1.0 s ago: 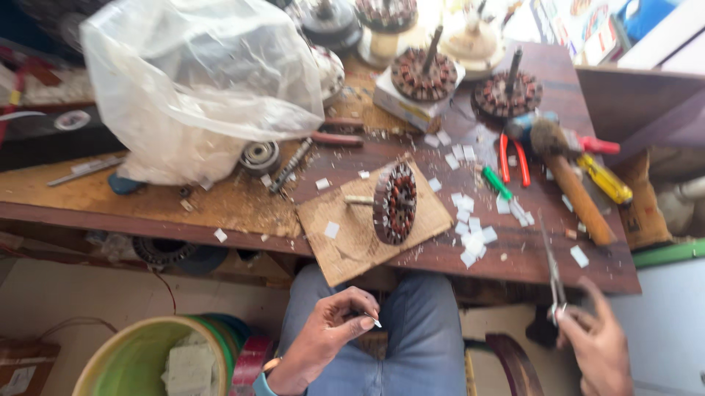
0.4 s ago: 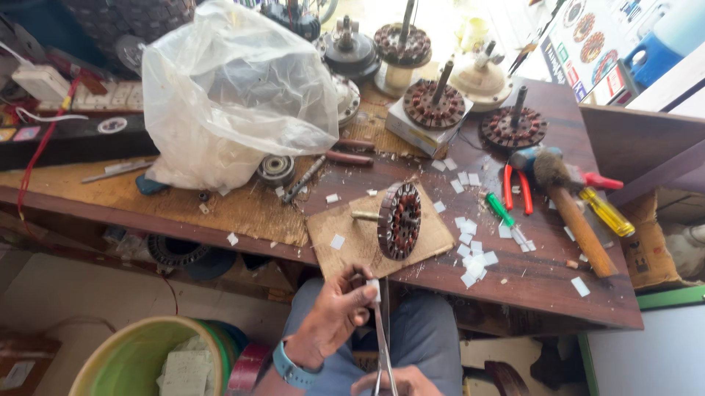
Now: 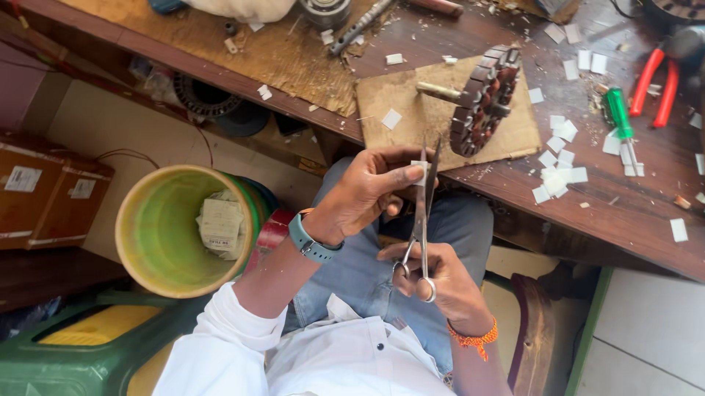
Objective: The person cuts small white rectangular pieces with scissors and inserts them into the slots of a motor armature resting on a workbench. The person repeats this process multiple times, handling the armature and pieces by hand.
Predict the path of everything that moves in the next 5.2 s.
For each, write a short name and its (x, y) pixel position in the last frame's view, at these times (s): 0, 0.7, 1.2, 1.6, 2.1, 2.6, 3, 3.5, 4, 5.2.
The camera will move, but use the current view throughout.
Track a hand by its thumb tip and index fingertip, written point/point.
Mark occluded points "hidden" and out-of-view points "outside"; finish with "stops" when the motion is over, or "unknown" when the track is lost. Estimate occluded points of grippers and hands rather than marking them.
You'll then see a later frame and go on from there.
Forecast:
metal scissors: (421, 223) (413, 218) (408, 230) (523, 290) (622, 352) (610, 341) outside (482, 190) (489, 180) (475, 181)
small white rectangular piece: (420, 173) (410, 169) (396, 185) (384, 186) hidden hidden hidden hidden hidden (397, 210)
left hand: (413, 170)/(428, 161) (410, 167)/(421, 162) (395, 173)/(408, 170) (375, 176)/(383, 176) (338, 224)/(334, 219) (340, 227)/(339, 222) (328, 209)/(343, 190) (408, 221)/(406, 223) (423, 207)/(419, 212) (412, 211)/(412, 204)
right hand: (421, 292)/(383, 259) (406, 287)/(384, 259) (403, 300)/(396, 286) (468, 314)/(469, 294) (584, 328)/(592, 340) (569, 327)/(592, 327) (635, 280)/(666, 264) (432, 213)/(440, 188) (438, 205)/(440, 189) (419, 210)/(432, 191)

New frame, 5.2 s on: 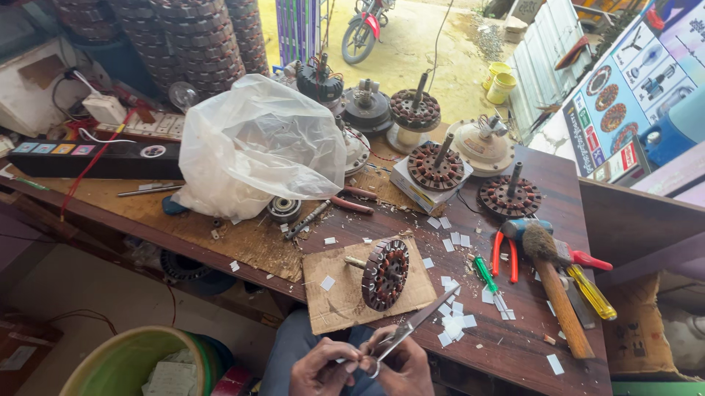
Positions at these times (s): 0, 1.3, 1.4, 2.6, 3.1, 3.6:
metal scissors: (405, 329) (384, 366) (385, 363) (365, 359) (376, 375) (500, 383)
small white rectangular piece: (342, 361) (369, 320) (367, 317) (347, 317) (353, 334) (330, 336)
left hand: (355, 361)/(355, 354) (367, 317)/(376, 305) (363, 314)/(373, 303) (344, 312)/(354, 305) (349, 328)/(357, 320) (324, 329)/(327, 320)
right hand: (362, 360)/(372, 341) outside outside outside outside outside

